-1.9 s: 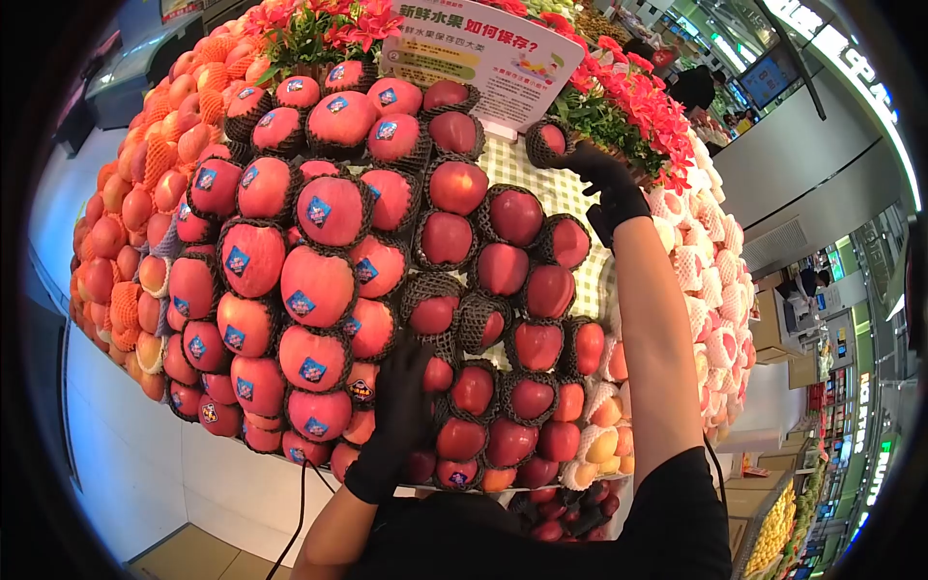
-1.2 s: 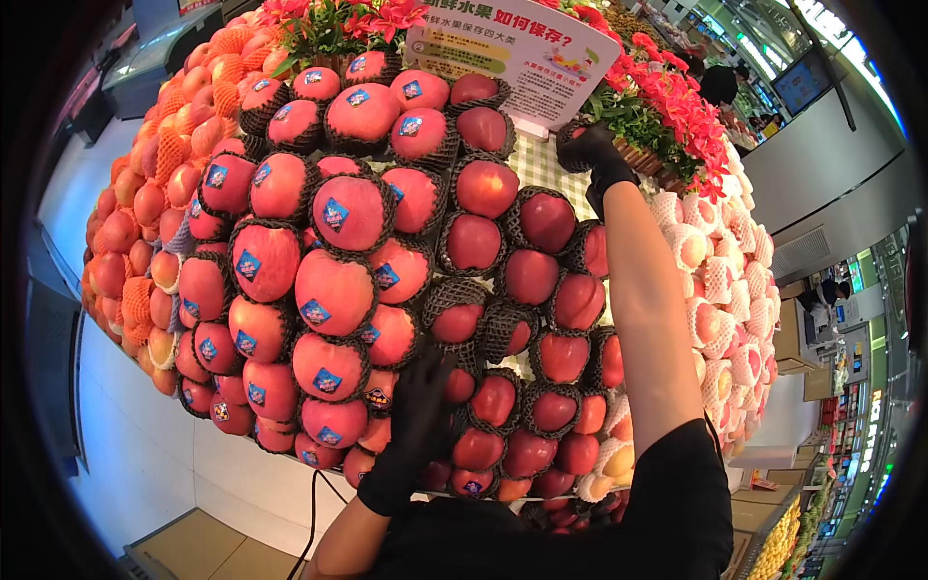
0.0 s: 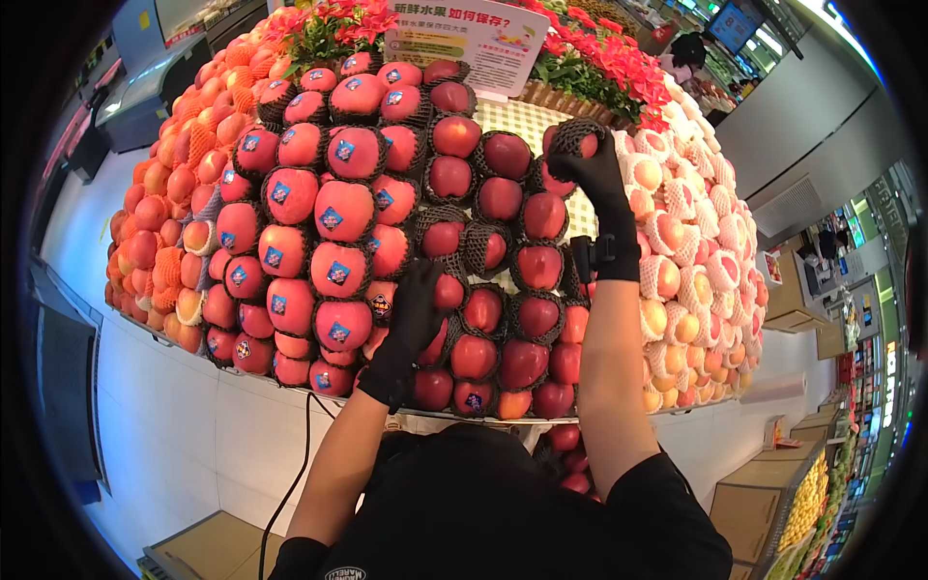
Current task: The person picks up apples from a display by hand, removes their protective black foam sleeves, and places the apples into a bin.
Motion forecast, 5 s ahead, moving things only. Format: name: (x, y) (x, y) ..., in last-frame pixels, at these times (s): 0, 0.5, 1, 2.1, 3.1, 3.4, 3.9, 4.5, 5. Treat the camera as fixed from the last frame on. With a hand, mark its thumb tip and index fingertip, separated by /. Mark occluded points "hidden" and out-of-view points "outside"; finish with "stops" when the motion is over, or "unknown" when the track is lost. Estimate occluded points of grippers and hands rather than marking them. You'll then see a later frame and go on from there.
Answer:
dark red apple: (581, 145) (569, 293) (554, 315) (520, 326) (569, 387) (562, 396) (558, 380) (589, 378) (571, 378)
black foam net sleeve: (568, 144) (555, 284) (539, 305) (529, 298) (558, 372) (570, 407) (585, 362) (563, 359) (547, 354)
left hand: (447, 308)/(441, 266) (448, 306)/(440, 270) (521, 341)/(520, 294) (510, 346)/(506, 308) (546, 410)/(560, 354) (539, 424)/(558, 366) (551, 417)/(568, 346) (563, 407)/(577, 343) (531, 375)/(543, 341)
right hand: (557, 159)/(579, 126) (535, 308)/(581, 260) (526, 323)/(561, 288) (550, 317)/(548, 307) (587, 387)/(595, 375) (583, 403)/(583, 382) (580, 381)/(585, 360) (602, 379)/(602, 351) (587, 385)/(590, 352)

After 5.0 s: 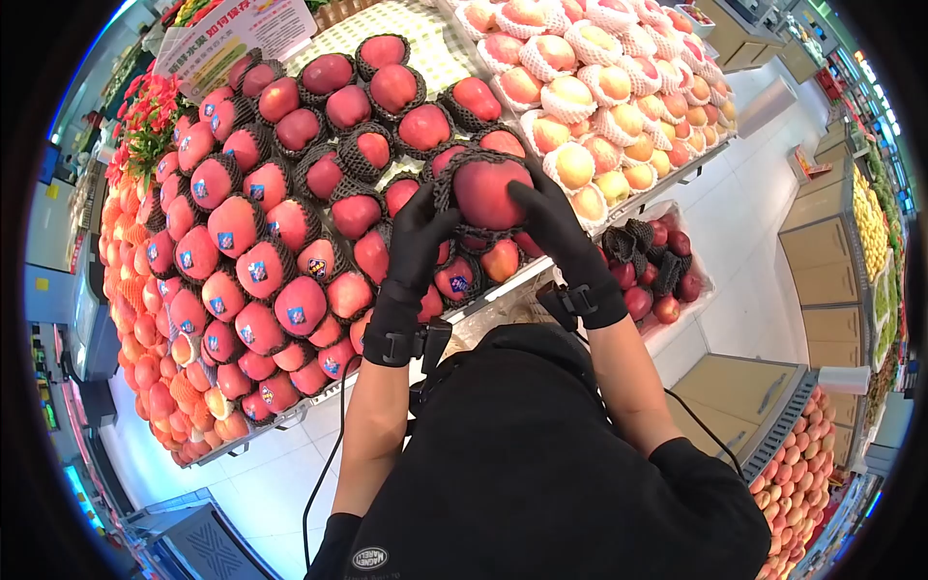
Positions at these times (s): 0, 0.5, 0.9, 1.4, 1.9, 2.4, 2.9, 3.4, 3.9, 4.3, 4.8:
dark red apple: (492, 193) (494, 191) (497, 199) (491, 184) (513, 173) (469, 216) (467, 227) (460, 232) (562, 226) (631, 229) (685, 246)
black foam net sleeve: (452, 188) (451, 192) (445, 191) (442, 192) (408, 208) (396, 212) (389, 226) (374, 245) (428, 249) (466, 256) (545, 246)
left hand: (456, 220)/(448, 182) (454, 213)/(454, 203) (439, 208)/(449, 200) (445, 216)/(450, 199) (405, 248)/(398, 217) (375, 233)/(382, 219) (364, 251)/(371, 234) (362, 277)/(359, 253) (434, 285)/(431, 261) (491, 289)/(486, 264) (568, 283)/(571, 257)
right hand: (511, 187)/(501, 157) (479, 216)/(509, 163) (487, 238)/(510, 159) (479, 211)/(503, 159) (480, 221)/(520, 161) (461, 239)/(472, 189) (512, 204)/(462, 201) (457, 259)/(468, 203) (530, 259)/(552, 214) (604, 250)/(622, 212) (666, 258)/(679, 231)

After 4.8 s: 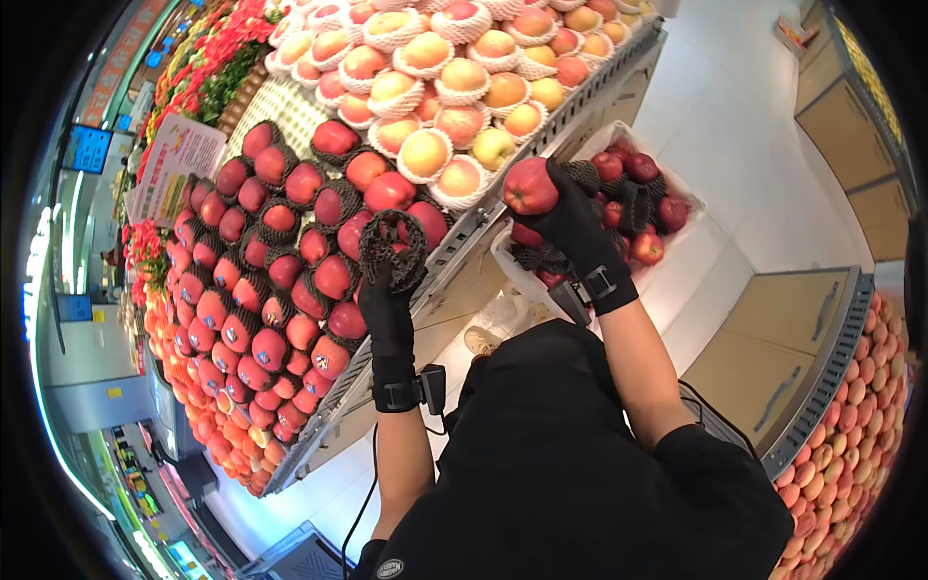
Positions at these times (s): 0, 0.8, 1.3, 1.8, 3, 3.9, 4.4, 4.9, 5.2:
dark red apple: (531, 187) (632, 235) (560, 269) (558, 278) stops
black foam net sleeve: (392, 249) (421, 249) (421, 253) (414, 259) (512, 240) (580, 179) (580, 179) hidden hidden
left hand: (410, 279)/(400, 255) (434, 279)/(426, 249) (429, 284)/(419, 251) (415, 291)/(413, 260) (454, 267)/(450, 250) (372, 276)/(386, 274) (327, 312)/(341, 313) (296, 324)/(308, 321) (281, 331)/(287, 326)
right hand: (518, 210)/(528, 170) (622, 232)/(627, 219) (551, 286)/(559, 255) (552, 284)/(559, 261) (534, 219)/(532, 220) (593, 198)/(594, 206) (580, 168)/(578, 175) (519, 171)/(528, 171) (474, 172)/(485, 172)

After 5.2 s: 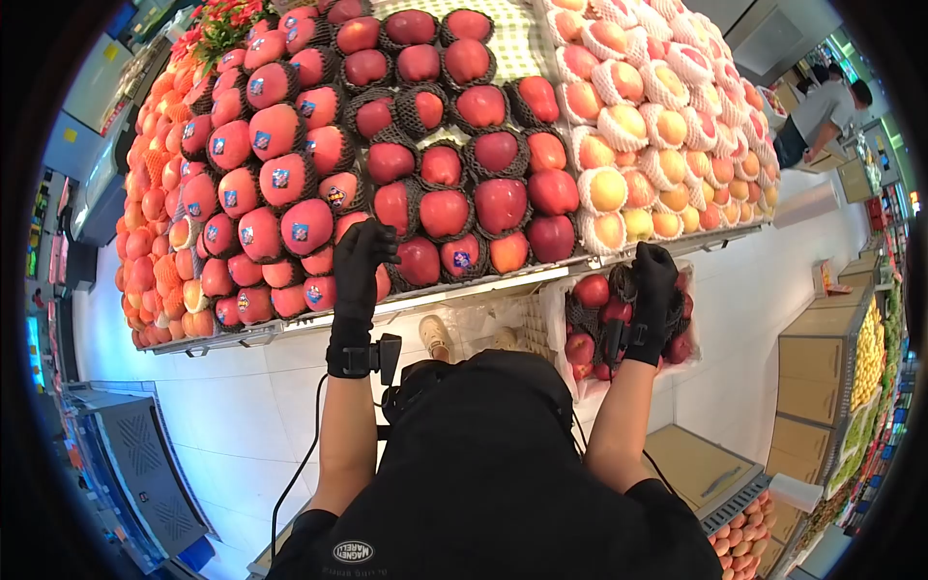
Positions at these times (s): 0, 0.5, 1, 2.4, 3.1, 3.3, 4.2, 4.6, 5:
dark red apple: (467, 25) (467, 25) (467, 25) (467, 25) (459, 24) (457, 24) (468, 5) (418, 123) (403, 145)
black foam net sleeve: (447, 25) (447, 25) (447, 25) (447, 25) (452, 34) (452, 34) (463, 22) (412, 139) (407, 126)
left hand: (371, 228)/(381, 227) (336, 232)/(349, 227) (332, 230)/(346, 231) (337, 209)/(352, 212) (345, 222)/(362, 224) (341, 229)/(359, 229) (331, 196)/(341, 189) (377, 154)/(373, 132) (381, 154)/(375, 143)
right hand: (641, 244)/(641, 248) (586, 205)/(588, 207) (533, 193)/(531, 201) (501, 87)/(508, 97) (441, 45)/(466, 14) (440, 45)/(460, 19) (444, 19)/(450, 1) (407, 156)/(409, 94) (409, 150)/(431, 97)

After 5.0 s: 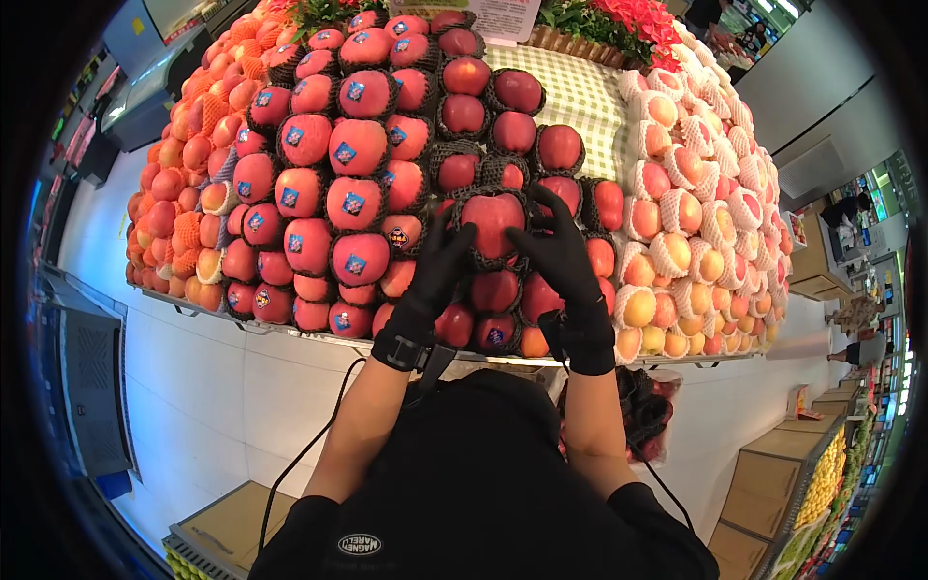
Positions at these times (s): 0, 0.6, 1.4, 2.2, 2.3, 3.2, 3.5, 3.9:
dark red apple: (492, 225) (491, 236) (496, 251) (494, 228) (492, 230) (480, 232) stops
black foam net sleeve: (490, 196) (457, 234) (495, 214) (500, 194) (501, 195) (497, 193) (493, 191) (507, 205)
left hand: (471, 229)/(462, 207) (486, 277)/(453, 209) (458, 236)/(460, 221) (474, 256)/(458, 212) (476, 260)/(459, 213) (484, 273)/(458, 199) (471, 263)/(452, 205) (454, 257)/(444, 212)
right hand: (505, 242)/(535, 190) (488, 239)/(510, 201) (485, 286)/(513, 204) (532, 215)/(517, 204) (533, 216)/(518, 203) (520, 218)/(496, 210) stops

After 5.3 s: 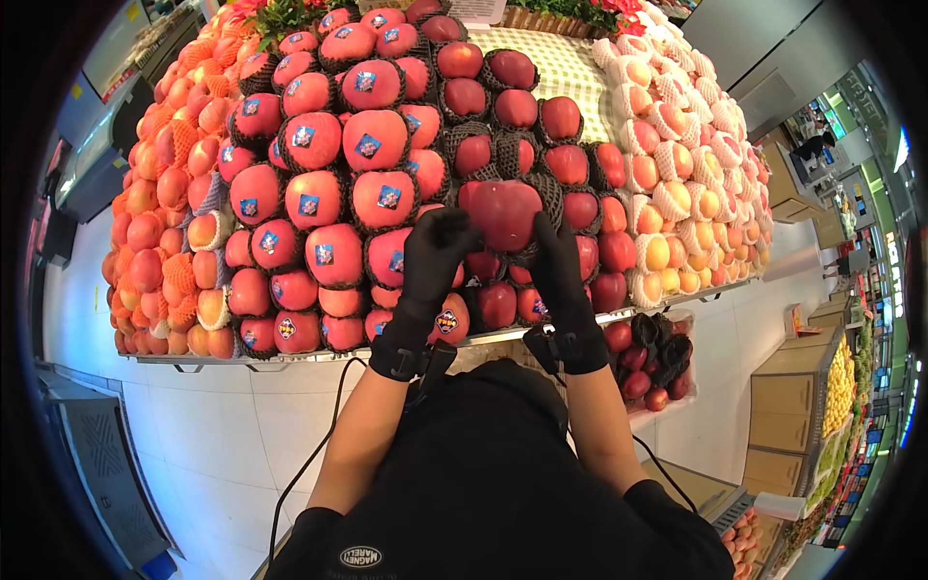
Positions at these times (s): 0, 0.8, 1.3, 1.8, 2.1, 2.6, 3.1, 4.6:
dark red apple: (505, 215) (503, 223) (508, 231) (565, 236) (592, 256) (601, 272) (602, 295) (667, 358)
black foam net sleeve: (544, 200) (543, 210) (572, 218) (619, 237) (650, 270) (657, 319) (685, 371) hidden
left hand: (474, 239)/(464, 210) (467, 241)/(465, 215) (514, 267)/(489, 216) (558, 276)/(534, 221) (594, 277)/(578, 240) (607, 312)/(598, 296) (601, 324)/(600, 289) (666, 385)/(666, 332)
right hand: (538, 219)/(528, 200) (538, 227)/(531, 202) (561, 230)/(555, 214) (604, 252)/(597, 230) (648, 273)/(639, 257) (670, 308)/(655, 300) (682, 368)/(683, 358) (687, 360)/(683, 342)

